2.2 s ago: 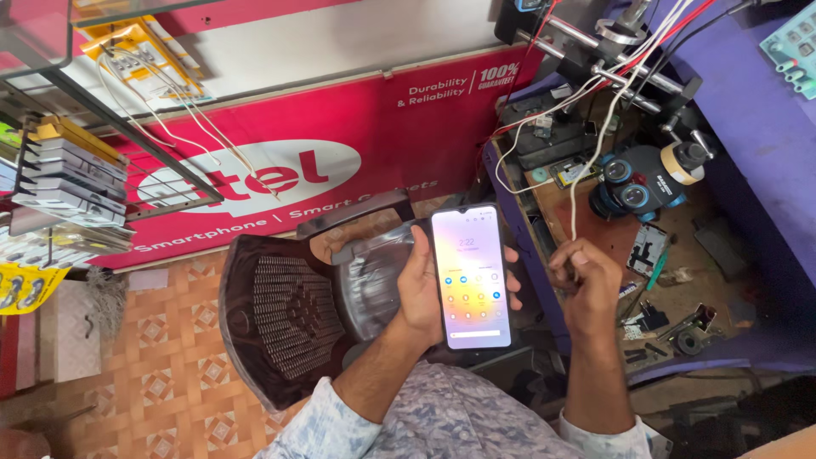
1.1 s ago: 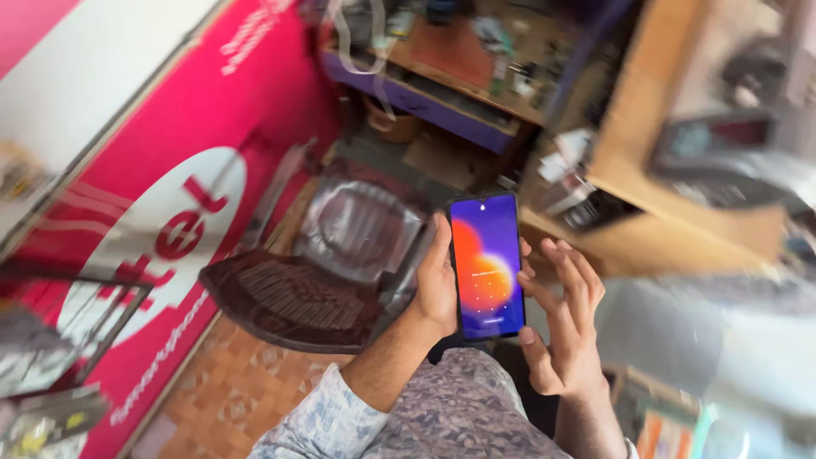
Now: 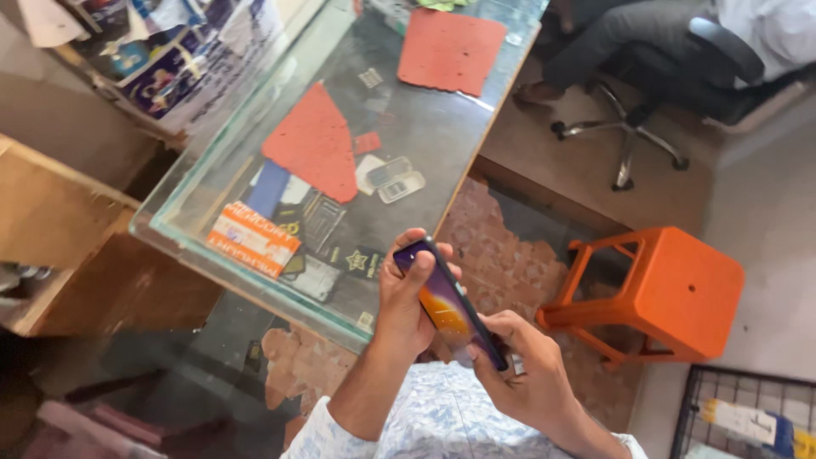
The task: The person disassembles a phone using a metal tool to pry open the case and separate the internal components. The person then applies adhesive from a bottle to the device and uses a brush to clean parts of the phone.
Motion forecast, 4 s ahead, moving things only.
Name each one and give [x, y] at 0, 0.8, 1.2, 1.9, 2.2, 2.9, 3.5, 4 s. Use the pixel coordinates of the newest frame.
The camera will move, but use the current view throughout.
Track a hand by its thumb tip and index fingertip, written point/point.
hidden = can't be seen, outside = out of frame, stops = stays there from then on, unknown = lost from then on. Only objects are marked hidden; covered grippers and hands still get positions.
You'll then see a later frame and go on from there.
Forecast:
black smartphone: [447, 303] [486, 203] [497, 149] [500, 80] [489, 53] [471, 61] [478, 59] [478, 60]
left hand: [425, 258]/[423, 237] [498, 162]/[471, 164] [492, 104]/[467, 117] [496, 35]/[466, 44] [445, 94]/[448, 82] [474, 33]/[427, 80] [484, 23]/[429, 55] [490, 19]/[432, 45]
right hand: [474, 351]/[478, 325] [513, 192]/[519, 197] [513, 139]/[526, 141] [506, 90]/[486, 75] [504, 55]/[509, 38] [513, 44]/[501, 44] [519, 48]/[507, 56] [519, 51]/[501, 56]

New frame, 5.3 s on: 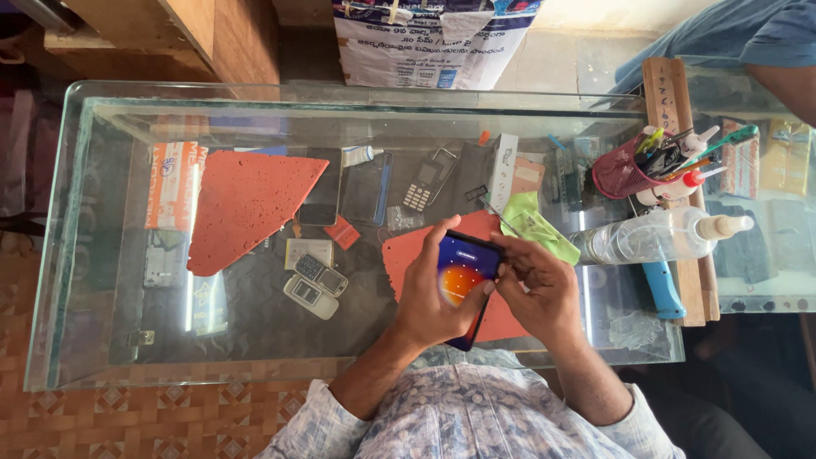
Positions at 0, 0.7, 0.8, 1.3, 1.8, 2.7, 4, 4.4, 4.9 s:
black smartphone: [462, 286] [478, 279] [487, 290] [469, 283] [435, 258] [433, 256] [455, 270] [459, 265] [466, 275]
left hand: [492, 284]/[457, 217] [503, 305]/[470, 229] [497, 305]/[488, 241] [478, 301]/[410, 216] [442, 257]/[393, 220] [455, 261]/[393, 207] [477, 294]/[440, 215] [480, 293]/[446, 223] [483, 302]/[468, 245]
right hand: [503, 269]/[494, 238] [518, 282]/[505, 263] [533, 292]/[511, 256] [507, 293]/[512, 266] [477, 311]/[477, 279] [484, 312]/[478, 287] [479, 272]/[479, 257] [485, 256]/[484, 237] [507, 267]/[494, 254]

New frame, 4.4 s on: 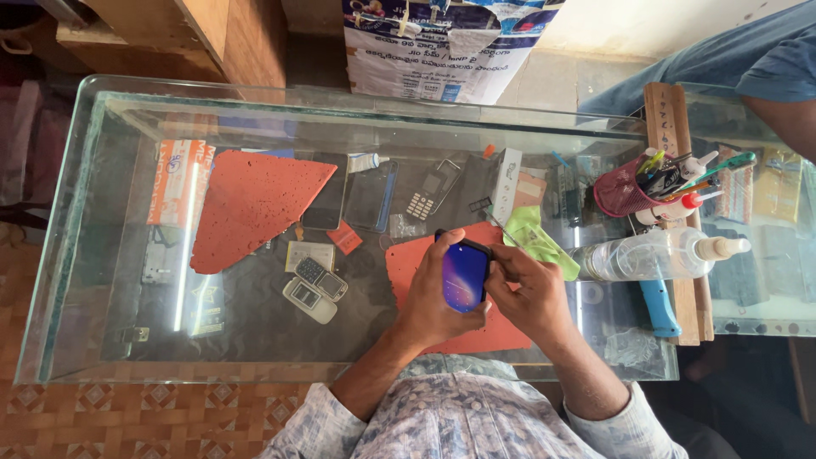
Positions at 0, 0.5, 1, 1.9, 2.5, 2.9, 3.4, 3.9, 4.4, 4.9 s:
black smartphone: [464, 273] [471, 283] [444, 268] [438, 260] [440, 266] [435, 257] [431, 253] [435, 261] [432, 258] [429, 256]
thin metal pry tool: [518, 242] [518, 242] [518, 242] [518, 242] [518, 242] [526, 249] [533, 235] [569, 277] [570, 314] [545, 341]
left hand: [484, 301]/[455, 231] [486, 311]/[475, 253] [465, 279]/[407, 212] [446, 261]/[394, 215] [461, 280]/[416, 211] [451, 263]/[397, 211] [445, 254]/[378, 210] [451, 257]/[419, 237] [442, 250]/[413, 234] [443, 247]/[412, 236]
right hand: [491, 266]/[490, 247] [512, 277]/[500, 263] [511, 293]/[482, 271] [485, 306]/[482, 289] [476, 321]/[477, 303] [534, 258]/[530, 250] [541, 249]/[550, 242] [543, 279]/[539, 276] [518, 299]/[523, 299] [506, 296]/[510, 305]

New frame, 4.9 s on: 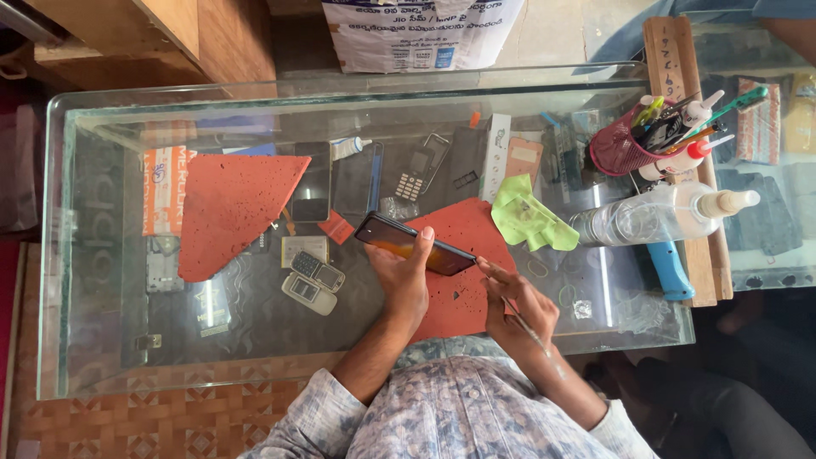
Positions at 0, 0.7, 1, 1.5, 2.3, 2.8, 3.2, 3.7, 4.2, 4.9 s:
thin metal pry tool: [527, 326] [515, 315] [518, 291] [515, 288] [541, 287] [506, 286] [501, 273] [499, 297] [491, 315] [549, 278]
left hand: [426, 233]/[396, 224] [428, 229]/[394, 221] [426, 225]/[390, 220] [423, 223]/[387, 217] [423, 227]/[390, 216] [424, 223]/[393, 219] [424, 225]/[394, 225] [433, 244]/[393, 224] [432, 243]/[395, 226] [457, 257]/[413, 226]
right hand: [494, 279]/[498, 288] [487, 272]/[482, 272] [490, 260]/[492, 265] [485, 255]/[488, 262] [501, 268]/[505, 270] [480, 261]/[490, 268] [481, 256]/[488, 261] [477, 264]/[484, 265] [454, 267]/[463, 271] [492, 270]/[499, 264]

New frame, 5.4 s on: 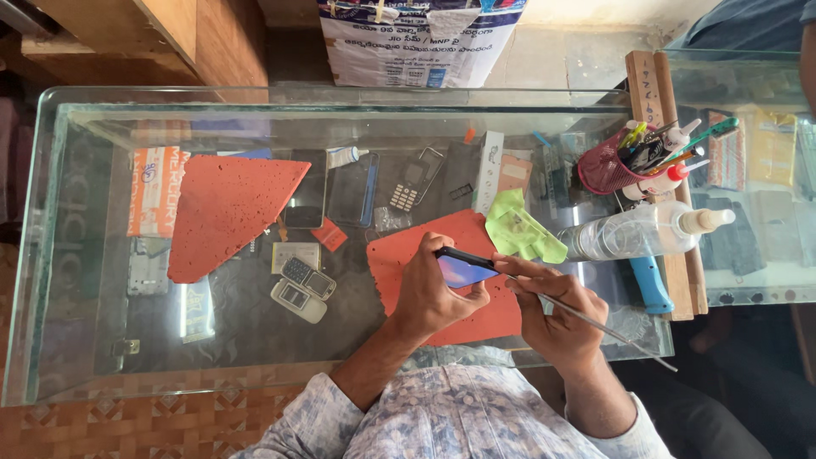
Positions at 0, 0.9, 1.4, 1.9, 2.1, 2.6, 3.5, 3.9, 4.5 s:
black smartphone: [464, 268] [465, 264] [450, 254] [424, 259] [427, 262] [428, 262] [455, 255] [461, 284] [480, 328]
black phone back cover: hidden hidden hidden [433, 255] [439, 255] [441, 255] [436, 256] [422, 293] [435, 339]
thin metal pry tool: [589, 320] [510, 344] [625, 289] [480, 299] [480, 302] [483, 297] [476, 314] [521, 285] [565, 260]
left hand: [480, 279]/[448, 241] [484, 271]/[453, 241] [470, 277]/[423, 208] [413, 259]/[407, 195] [410, 252]/[411, 198] [396, 232]/[431, 204] [455, 259]/[403, 201] [426, 269]/[438, 220] [444, 311]/[471, 252]
right hand: [515, 278]/[524, 279] [488, 272]/[495, 288] [547, 244]/[556, 249] [437, 308]/[458, 255] [445, 301]/[461, 250] [449, 295]/[464, 249] [448, 307]/[467, 263] [506, 281]/[506, 266] [516, 281]/[518, 271]

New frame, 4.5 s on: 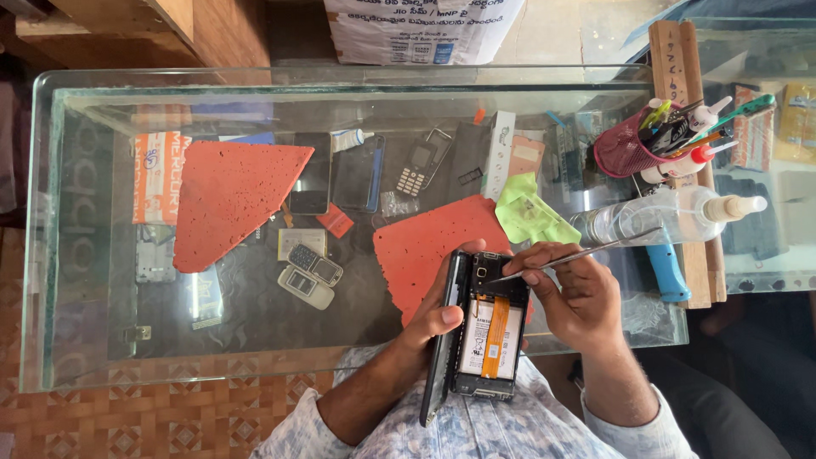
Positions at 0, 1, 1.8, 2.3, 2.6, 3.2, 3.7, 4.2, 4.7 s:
black smartphone: [491, 326] [488, 333] [490, 330] [484, 317] [491, 298] [482, 276] [484, 280] [472, 279] [461, 282]
black phone back cover: [444, 337] [448, 341] [440, 335] [434, 318] [404, 304] [263, 209] [346, 264] [337, 266] [337, 266]
thin metal pry tool: [581, 254] [531, 261] [593, 233] [528, 247] [541, 231] [531, 227] [533, 230] [523, 231] [511, 233]
left hand: [453, 309]/[482, 244] [464, 312]/[486, 251] [443, 309]/[486, 247] [428, 287]/[467, 245] [394, 270]/[423, 238] [284, 197]/[236, 154] [340, 236]/[312, 210] [456, 273]/[446, 269] [443, 269]/[442, 255]
right hand: [529, 275]/[532, 264] [521, 275]/[511, 271] [586, 248]/[572, 242] [514, 265]/[508, 276] [524, 251]/[517, 264] [516, 234]/[514, 249] [516, 238]/[516, 254] [504, 238]/[506, 255] [492, 243]/[496, 258]

